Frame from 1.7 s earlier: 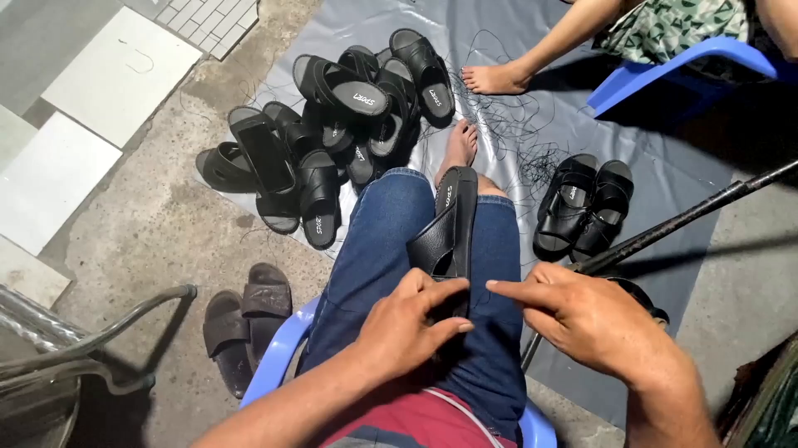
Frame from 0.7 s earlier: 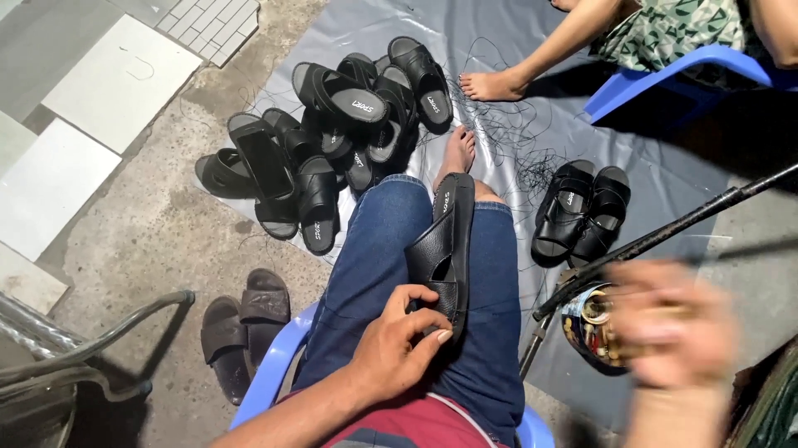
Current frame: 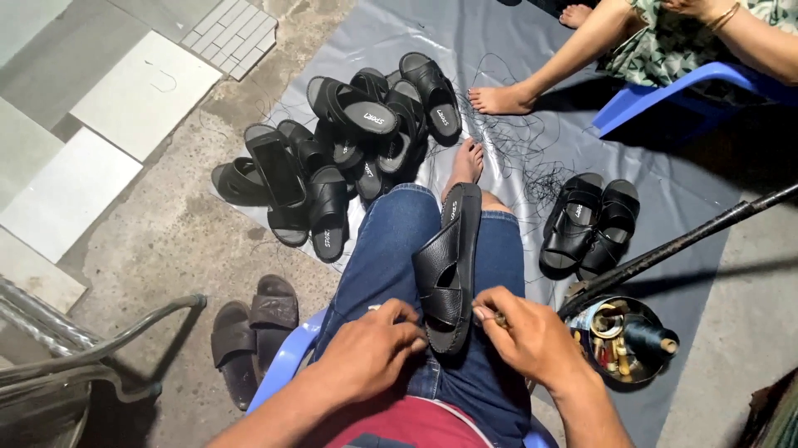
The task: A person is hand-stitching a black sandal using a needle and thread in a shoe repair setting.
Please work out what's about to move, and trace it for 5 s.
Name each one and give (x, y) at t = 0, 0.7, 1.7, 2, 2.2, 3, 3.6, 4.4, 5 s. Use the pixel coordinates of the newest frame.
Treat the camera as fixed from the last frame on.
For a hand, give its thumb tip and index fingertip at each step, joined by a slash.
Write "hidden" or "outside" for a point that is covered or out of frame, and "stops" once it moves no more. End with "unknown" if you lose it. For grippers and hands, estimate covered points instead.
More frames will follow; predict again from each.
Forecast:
black leather sandal: (450, 266) (449, 266) (453, 258) (456, 259) (454, 260) (450, 260) (452, 258) (447, 256) (469, 243)
brass-handled stitching awl: (499, 319) (503, 323) (467, 314) (476, 313) (475, 314) (465, 313) hidden hidden hidden
left hand: (420, 350)/(424, 349) (442, 330)/(442, 334) (445, 329)/(434, 324) (456, 323)/(446, 330) (453, 318)/(440, 327) (448, 318)/(439, 328) (452, 324)/(449, 328) (450, 319)/(450, 329) (469, 312)/(483, 281)
right hand: (482, 314)/(481, 309) (480, 320)/(473, 316) (484, 328)/(466, 309) (495, 332)/(474, 309) (502, 330)/(474, 312) (496, 331)/(465, 312) (481, 338)/(469, 312) (466, 324)/(465, 309) (529, 276)/(522, 266)

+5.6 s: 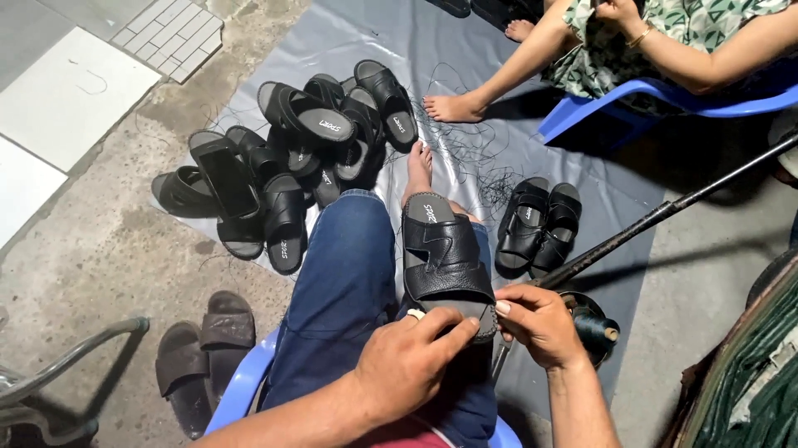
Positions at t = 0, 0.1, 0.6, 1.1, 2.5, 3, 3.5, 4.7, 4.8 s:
black leather sandal: (445, 264) (446, 263) (575, 242) (570, 103) (406, 299) (400, 293) (408, 289) stops
brass-handled stitching awl: hidden hidden hidden hidden hidden hidden (430, 336) (460, 317) (453, 323)
black stitching thread: hidden hidden hidden hidden hidden hidden (381, 362) (446, 327) (442, 334)
left hand: (439, 351)/(472, 322) (442, 348)/(476, 319) (528, 319)/(591, 324) (572, 442)/outside (370, 383)/(379, 370) (372, 379)/(374, 355) (371, 389)/(377, 389) (387, 354)/(385, 336) (409, 358)/(404, 321)
right hand: (498, 305)/(495, 299) (500, 304)/(497, 297) (611, 315)/(615, 302) (645, 264)/(647, 221) (436, 358)/(425, 345) (429, 348)/(422, 337) (440, 339)/(432, 336) (498, 338)/(459, 313) (494, 343)/(452, 320)

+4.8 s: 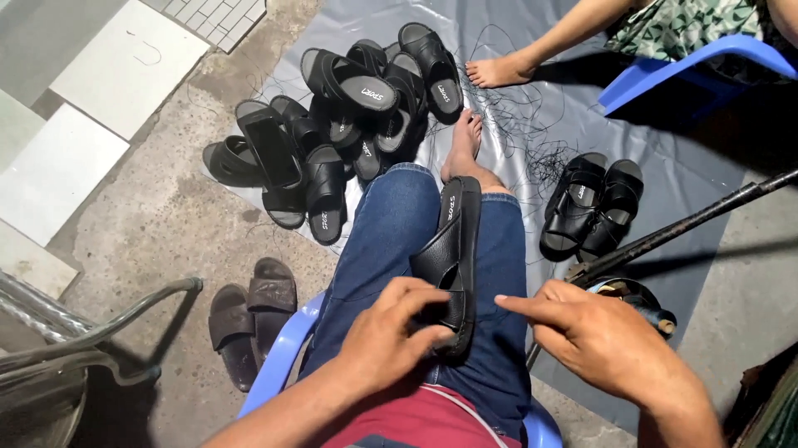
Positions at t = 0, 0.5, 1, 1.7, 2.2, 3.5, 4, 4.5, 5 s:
brass-handled stitching awl: (496, 302) (506, 322) (513, 326) (500, 328) (502, 321) (459, 319) (458, 319) hidden hidden
left hand: (448, 335)/(444, 297) (461, 322)/(464, 319) (445, 341)/(451, 340) (419, 341)/(421, 337) (428, 344)/(422, 327) (441, 335)/(434, 340) (445, 323)/(434, 337) (450, 325)/(445, 338) (430, 344)/(434, 348)
right hand: (541, 327)/(495, 300) (480, 325)/(478, 326) (493, 330)/(496, 335) (477, 331)/(478, 325) (476, 322)/(479, 327) (493, 331)/(460, 314) (495, 331)/(460, 316) (477, 335)/(463, 318) (469, 322)/(471, 319)

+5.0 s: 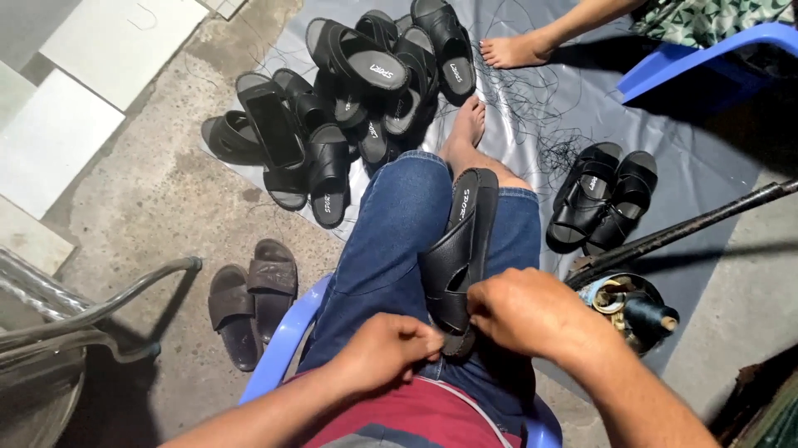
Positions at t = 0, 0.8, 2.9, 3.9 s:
left hand: (437, 341)/(441, 345) (449, 330)/(426, 314) (437, 337)/(436, 313) (440, 328)/(451, 334)
right hand: (479, 321)/(480, 317) (484, 315)/(484, 317) (553, 333)/(549, 298) (484, 307)/(479, 299)

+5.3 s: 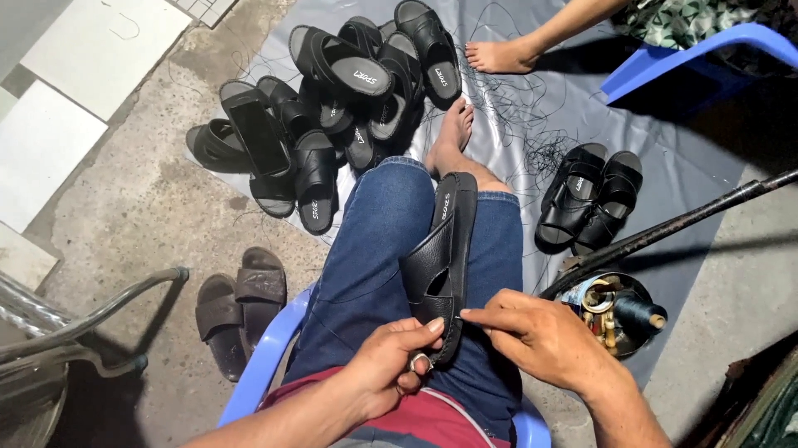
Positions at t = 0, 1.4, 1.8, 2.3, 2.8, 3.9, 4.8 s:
brass-handled stitching awl: (460, 317) hidden hidden (466, 320) (459, 322) (506, 328) (504, 315)
left hand: (444, 320)/(431, 336) (444, 327)/(434, 342) (415, 360)/(420, 361) (421, 345)/(424, 342) (441, 339)/(414, 321) (460, 326)/(461, 320) (439, 347)/(443, 337)
right hand: (495, 329)/(462, 316) (466, 330)/(456, 316) (469, 329)/(467, 319) (471, 319)/(472, 319) (466, 326)/(472, 324) (483, 340)/(472, 301) (777, 292)/outside

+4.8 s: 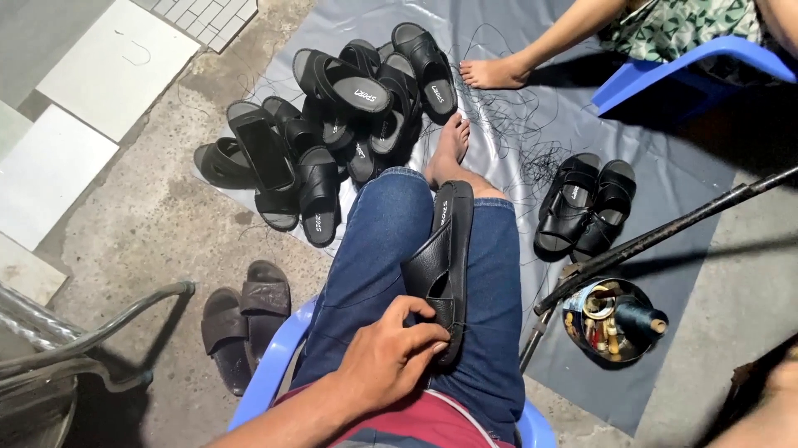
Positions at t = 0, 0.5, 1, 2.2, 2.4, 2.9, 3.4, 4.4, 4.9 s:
brass-handled stitching awl: (501, 314) (500, 308) (500, 325) (458, 318) (456, 317) (458, 320) (461, 323) (496, 288) (528, 324)
black stitching thread: hidden hidden hidden hidden hidden hidden (421, 356) (475, 305) (481, 323)
left hand: (439, 344)/(443, 335) (421, 433)/(421, 447) (425, 338)/(435, 338) (445, 330)/(428, 340) (447, 330)/(435, 341) (443, 335)/(433, 346) (411, 367)/(416, 368) (417, 341)/(411, 334) (468, 319)/(471, 314)
right hand: (759, 285)/(794, 316) (477, 315)/(475, 316) (469, 323)/(463, 320) (487, 332)/(460, 317) (477, 333)/(463, 321) (452, 327)/(461, 315) (472, 322)/(467, 317) (538, 316)/(493, 288) (501, 339)/(484, 291)

